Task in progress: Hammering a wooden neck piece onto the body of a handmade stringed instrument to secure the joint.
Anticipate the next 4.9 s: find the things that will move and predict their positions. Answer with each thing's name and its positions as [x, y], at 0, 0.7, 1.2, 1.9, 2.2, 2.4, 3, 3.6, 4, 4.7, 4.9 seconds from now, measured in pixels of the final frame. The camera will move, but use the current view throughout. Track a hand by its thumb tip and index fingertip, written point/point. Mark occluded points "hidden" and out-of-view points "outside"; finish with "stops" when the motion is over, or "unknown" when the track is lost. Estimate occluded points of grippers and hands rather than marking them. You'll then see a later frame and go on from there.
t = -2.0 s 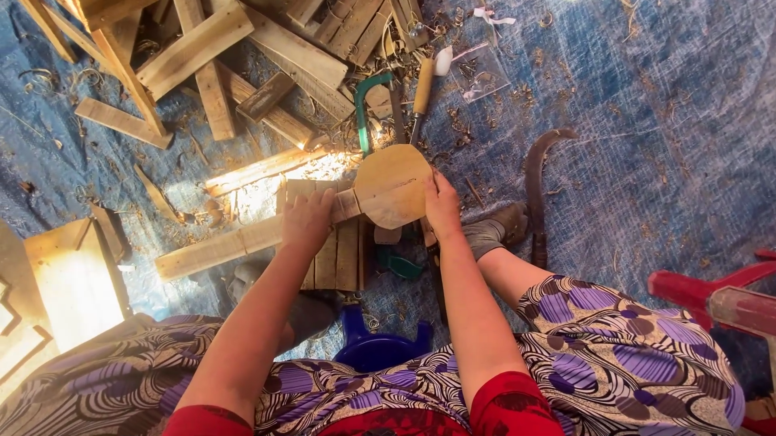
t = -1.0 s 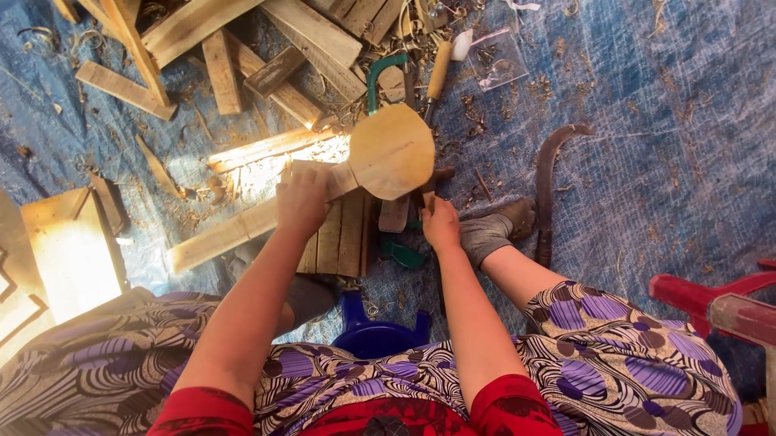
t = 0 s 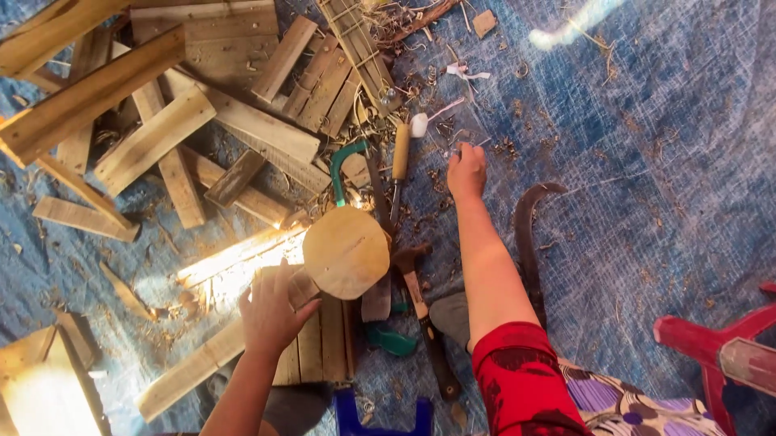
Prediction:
wooden stringed instrument with round body and long neck: [291, 291] [292, 293] [294, 289] [286, 302] [286, 300] [283, 302] [294, 292] [159, 270] [19, 371] [186, 358] [202, 355]
left hand: [323, 304]/[284, 255] [317, 300]/[303, 265] [320, 291]/[303, 261] [324, 292]/[308, 275] [317, 287]/[304, 276] [314, 312]/[284, 277] [299, 315]/[280, 288] [207, 291]/[145, 273] [62, 342]/[74, 346] [229, 344]/[210, 318] [242, 351]/[220, 325]
right hand: [455, 157]/[459, 148] [454, 133]/[456, 134] [407, 167]/[409, 169] [305, 278]/[314, 276] [305, 276]/[314, 274] [304, 279]/[313, 273] [367, 266]/[376, 264] [431, 244]/[433, 240] [381, 268]/[374, 269] [365, 283]/[362, 288] [375, 281]/[371, 286]

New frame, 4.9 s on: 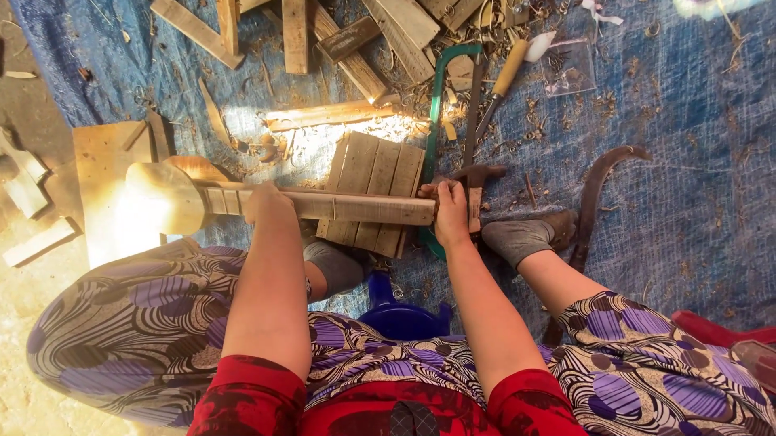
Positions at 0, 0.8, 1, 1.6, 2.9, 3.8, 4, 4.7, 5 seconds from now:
wooden stringed instrument with round body and long neck: [261, 201] [273, 200] [276, 201] [276, 198] [274, 199] [268, 196] [268, 196] [266, 184] [261, 180]
left hand: [285, 218]/[270, 190] [385, 230]/[393, 183] [382, 224]/[391, 194] [386, 205]/[394, 195] [146, 178]/[145, 183] [133, 167]/[127, 167] [129, 163]/[120, 163] [145, 188]/[121, 184] [140, 157]/[110, 151]
right hand: [444, 182]/[438, 186] [439, 186]/[435, 187] [442, 187]/[437, 189] [445, 185]/[441, 188] [452, 202]/[447, 204] [450, 202]/[444, 212] [450, 200]/[445, 210] [443, 171]/[441, 181] [437, 148]/[433, 158]

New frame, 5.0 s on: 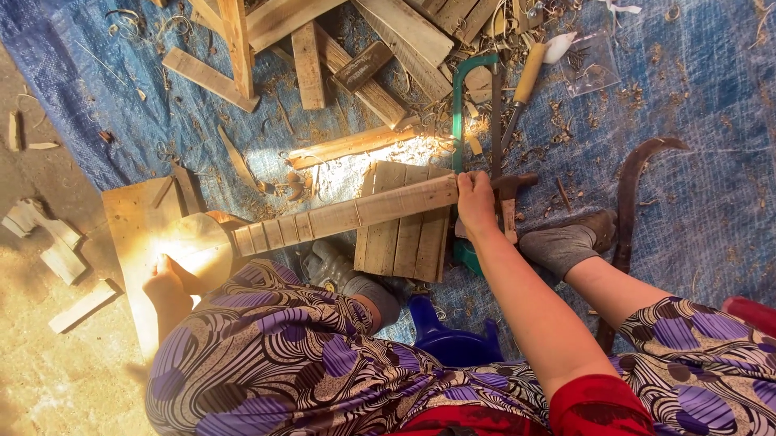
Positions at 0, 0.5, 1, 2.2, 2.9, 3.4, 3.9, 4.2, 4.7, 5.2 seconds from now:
wooden stringed instrument with round body and long neck: [297, 228] [293, 232] [295, 236] [300, 234] [296, 237] [295, 238] [295, 238] [296, 238] [296, 241] [297, 244]
claw hammer with wooden handle and black grip: [509, 224] [509, 224] [509, 224] [509, 224] [508, 250] [516, 230] [506, 236] [489, 236] [499, 230] [503, 251]
left hand: [177, 221]/[145, 218] [164, 207]/[123, 196] [425, 226]/[420, 189] [442, 210]/[432, 179] stops
right hand: [469, 171]/[466, 181] [462, 177]/[465, 188] [457, 180]/[459, 186] [459, 177]/[464, 181] [497, 228]/[529, 200] [502, 212]/[498, 215] [497, 220]/[499, 193] [480, 220]/[483, 202] [489, 238]/[485, 220] [487, 251]/[490, 232]

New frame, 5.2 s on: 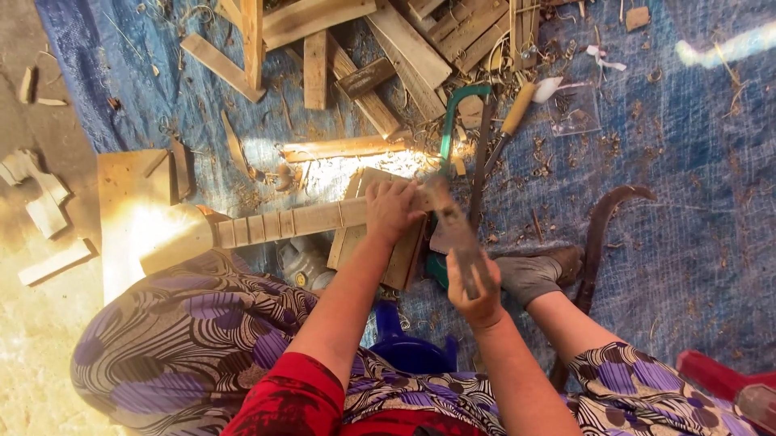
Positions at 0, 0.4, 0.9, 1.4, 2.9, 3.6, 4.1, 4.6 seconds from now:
claw hammer with wooden handle and black grip: [464, 254] [458, 245] [445, 234] [443, 241] [464, 240] [485, 265] [456, 236] [456, 247]
left hand: [423, 210]/[415, 181] [424, 212]/[416, 187] [418, 208]/[416, 182] [418, 210]/[416, 182] [424, 209]/[416, 184] [423, 209]/[415, 179] [417, 215]/[412, 180] [333, 239]/[317, 182]
right hand: [448, 251]/[453, 232] [447, 240]/[455, 224] [433, 240]/[445, 215] [434, 244]/[444, 222] [458, 238]/[466, 212] [451, 250]/[457, 235] [445, 234]/[449, 227] [451, 227]/[459, 213]

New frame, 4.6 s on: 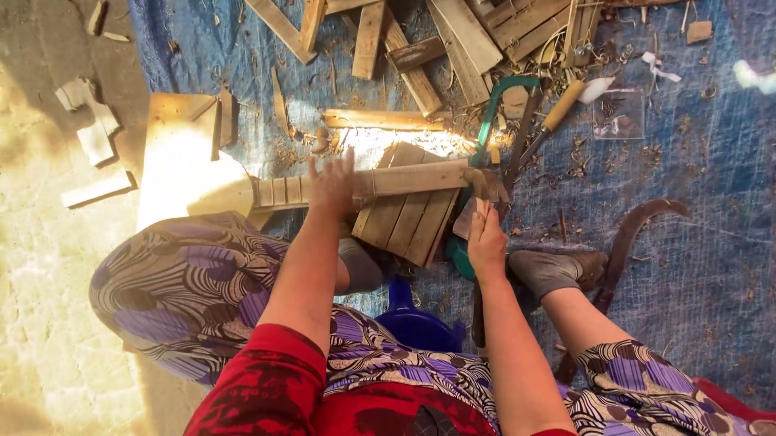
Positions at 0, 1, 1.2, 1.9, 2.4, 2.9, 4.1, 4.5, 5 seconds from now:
wooden stringed instrument with round body and long neck: [309, 189] [299, 170] [302, 168] [304, 174] [270, 154] [245, 132] [232, 125] [224, 125] [249, 137]
claw hammer with wooden handle and black grip: [481, 230] [491, 231] [515, 204] [524, 203] [479, 205] [477, 211] [493, 205] [477, 208] [487, 209]
left hand: [359, 209]/[354, 151] [354, 176]/[355, 164] [355, 174]/[356, 163] [351, 185]/[354, 168] [338, 185]/[344, 171] [331, 171]/[336, 161] [334, 172]/[333, 149] [331, 172]/[330, 155] [337, 171]/[340, 156]
right hand: [478, 212]/[487, 201] [498, 203]/[502, 194] [520, 191]/[532, 165] [531, 187]/[541, 165] [478, 211]/[485, 191] [475, 221]/[484, 200] [493, 217]/[501, 191] [476, 214]/[484, 190] [488, 207]/[490, 189]

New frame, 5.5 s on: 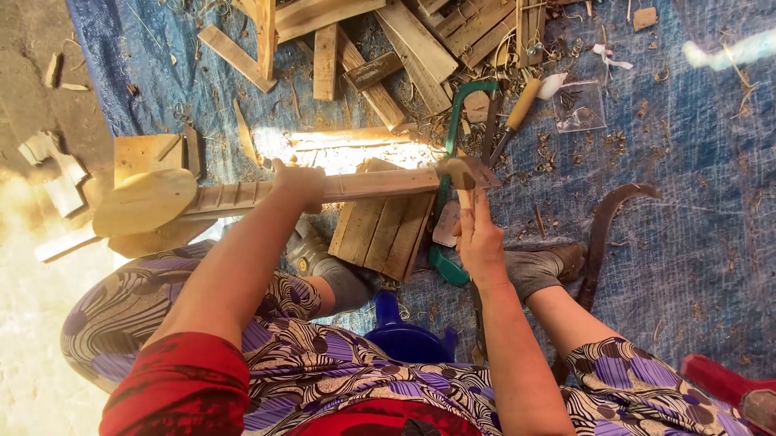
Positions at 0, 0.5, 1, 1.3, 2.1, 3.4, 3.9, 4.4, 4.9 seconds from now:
wooden stringed instrument with round body and long neck: [242, 199] [245, 196] [249, 199] [247, 191] [268, 204] [259, 195] [257, 193] [284, 183] [283, 175]
claw hammer with wooden handle and black grip: [467, 218] [455, 214] [445, 214] [483, 191] [483, 207] [493, 202] [463, 219] [489, 256] [481, 247]
small slatted wooden stool: [382, 222] [382, 222] [382, 222] [382, 222] [382, 222] [382, 222] [382, 222] [382, 222] [391, 236]
left hand: [314, 203]/[317, 179] [313, 204]/[315, 186] [311, 199]/[313, 185] [313, 199]/[313, 182] [326, 208]/[327, 194] [321, 202]/[323, 187] [316, 202]/[319, 187] [317, 196]/[315, 174] [312, 190]/[306, 168]
right hand: [469, 212]/[482, 186] [453, 208]/[464, 180] [445, 209]/[450, 182] [478, 195]/[489, 163] [478, 210]/[487, 181] [489, 205]/[479, 202] [461, 216]/[471, 196] [492, 234]/[524, 220] [410, 234]/[438, 233]

